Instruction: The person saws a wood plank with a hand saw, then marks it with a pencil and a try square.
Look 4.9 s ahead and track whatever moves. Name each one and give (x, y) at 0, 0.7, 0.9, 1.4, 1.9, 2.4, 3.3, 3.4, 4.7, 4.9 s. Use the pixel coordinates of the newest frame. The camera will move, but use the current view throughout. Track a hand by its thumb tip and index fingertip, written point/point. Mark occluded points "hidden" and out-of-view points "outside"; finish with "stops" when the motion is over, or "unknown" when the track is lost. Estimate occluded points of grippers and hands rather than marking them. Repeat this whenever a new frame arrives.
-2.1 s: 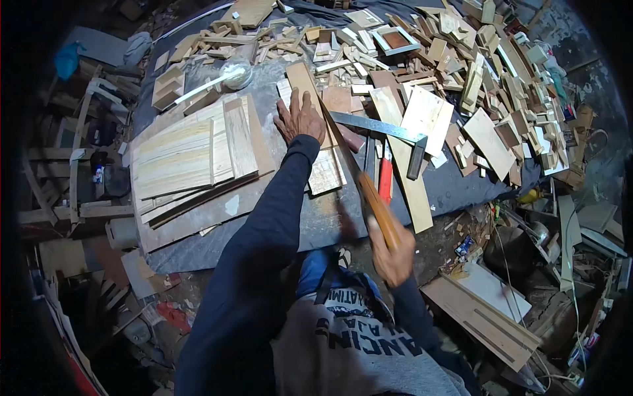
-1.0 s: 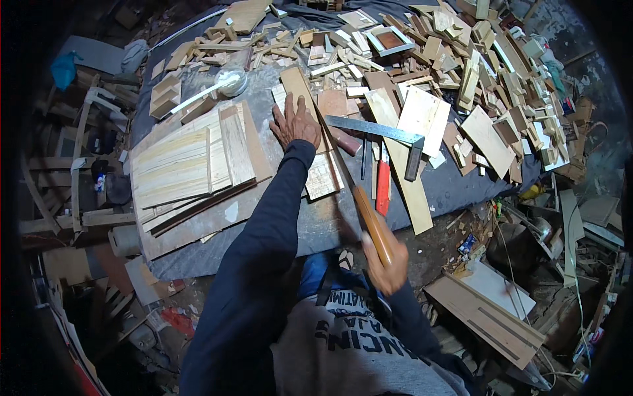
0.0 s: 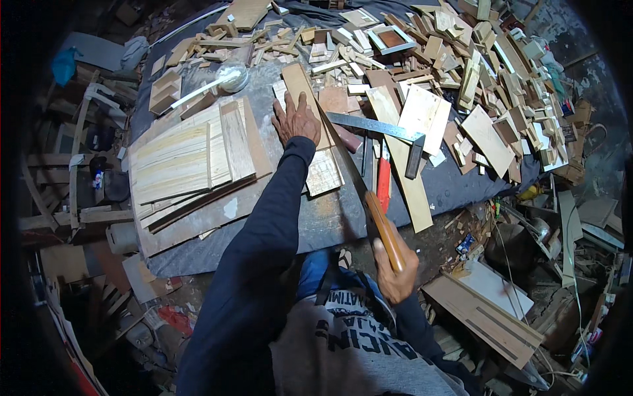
hand saw with wooden handle: (366, 193) (350, 165) (362, 186) (352, 175) (351, 163) (349, 153) (357, 189) (361, 186) (367, 180) (367, 180)
right hand: (379, 241)/(387, 218) (361, 213)/(368, 191) (373, 232)/(381, 206) (364, 220)/(372, 194) (363, 207)/(369, 185) (363, 197)/(369, 175) (368, 240)/(378, 213) (370, 236)/(381, 209) (379, 234)/(388, 210) (379, 232)/(386, 209)

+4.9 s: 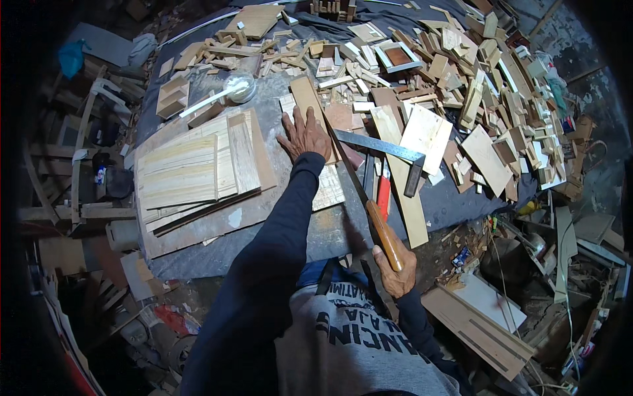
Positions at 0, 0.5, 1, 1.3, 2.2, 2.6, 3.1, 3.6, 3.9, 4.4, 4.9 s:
hand saw with wooden handle: (367, 200) (356, 176) (360, 193) (354, 175) (361, 189) (364, 200) (356, 189) (354, 171) (369, 201) (359, 186) (354, 174)
right hand: (376, 250)/(384, 228) (367, 226)/(372, 203) (374, 245)/(380, 215) (367, 228)/(372, 199) (370, 240)/(378, 212) (375, 256)/(379, 227) (367, 241)/(374, 213) (366, 228)/(370, 201) (383, 252)/(389, 226) (374, 237)/(380, 209) (367, 230)/(371, 202)

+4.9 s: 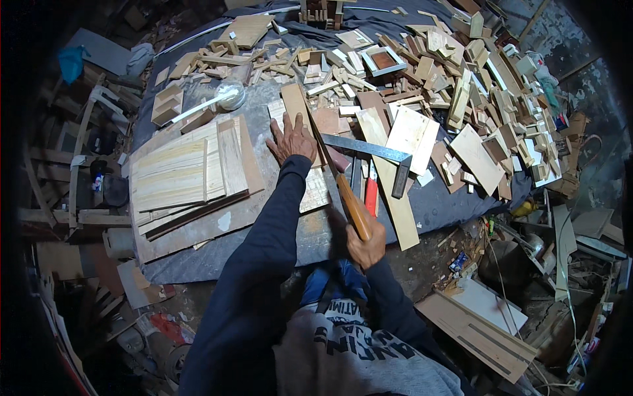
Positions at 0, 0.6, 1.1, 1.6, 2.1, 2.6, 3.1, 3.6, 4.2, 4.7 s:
hand saw with wooden handle: (338, 175) (344, 196) (349, 208) (360, 219) (354, 208) (340, 175) (339, 162) (342, 182) (354, 213) (343, 184)
right hand: (353, 231)/(357, 203) (358, 247)/(363, 219) (365, 260)/(367, 231) (370, 267)/(377, 244) (365, 253)/(371, 231) (355, 224)/(358, 205) (352, 211)/(354, 191) (356, 230)/(358, 206) (366, 253)/(370, 231) (357, 232)/(361, 215)

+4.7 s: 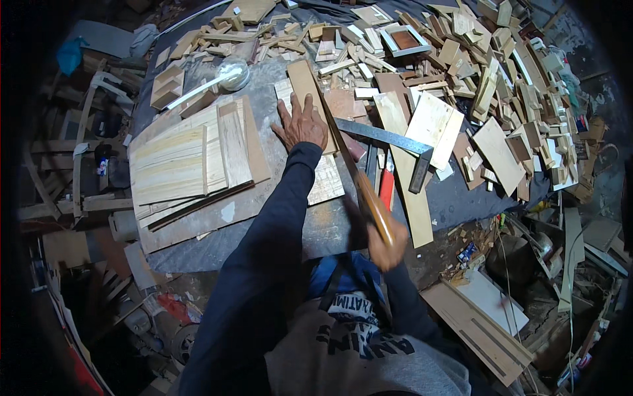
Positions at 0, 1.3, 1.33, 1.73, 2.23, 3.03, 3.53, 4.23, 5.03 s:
hand saw with wooden handle: (357, 174) (357, 173) (356, 159) (358, 182) (355, 163) (366, 201) (363, 192) (360, 199) (354, 157)
right hand: (370, 228)/(375, 209) (371, 239)/(377, 214) (367, 225)/(373, 201) (369, 232)/(375, 209) (366, 220)/(373, 192) (378, 247)/(383, 219) (371, 240)/(378, 212) (372, 244)/(381, 222) (366, 217)/(371, 191)

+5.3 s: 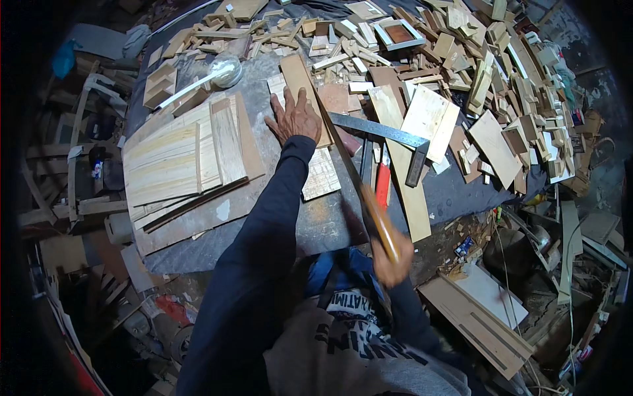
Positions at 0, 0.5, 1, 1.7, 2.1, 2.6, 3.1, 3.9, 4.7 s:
hand saw with wooden handle: (361, 186) (356, 179) (355, 175) (354, 171) (368, 199) (346, 145) (350, 158) (346, 143) (343, 142)
right hand: (373, 235)/(378, 210) (368, 234)/(374, 208) (367, 226)/(374, 199) (363, 224)/(372, 195) (379, 261)/(390, 227) (360, 202)/(366, 168) (368, 215)/(372, 184) (359, 193)/(365, 165) (354, 193)/(361, 164)

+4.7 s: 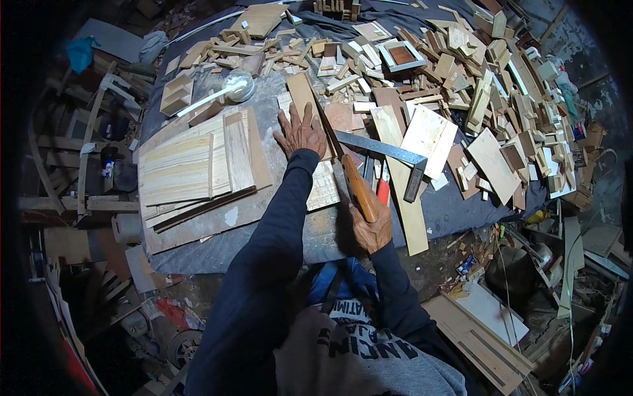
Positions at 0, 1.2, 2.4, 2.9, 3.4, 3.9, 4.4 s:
hand saw with wooden handle: (344, 158) (362, 205) (345, 159) (349, 161) (349, 164) (342, 160) (343, 160)
right hand: (353, 206)/(361, 179) (372, 259)/(381, 230) (358, 207)/(363, 179) (358, 208)/(366, 184) (358, 210)/(366, 185) (352, 212)/(360, 181) (349, 211)/(359, 179)

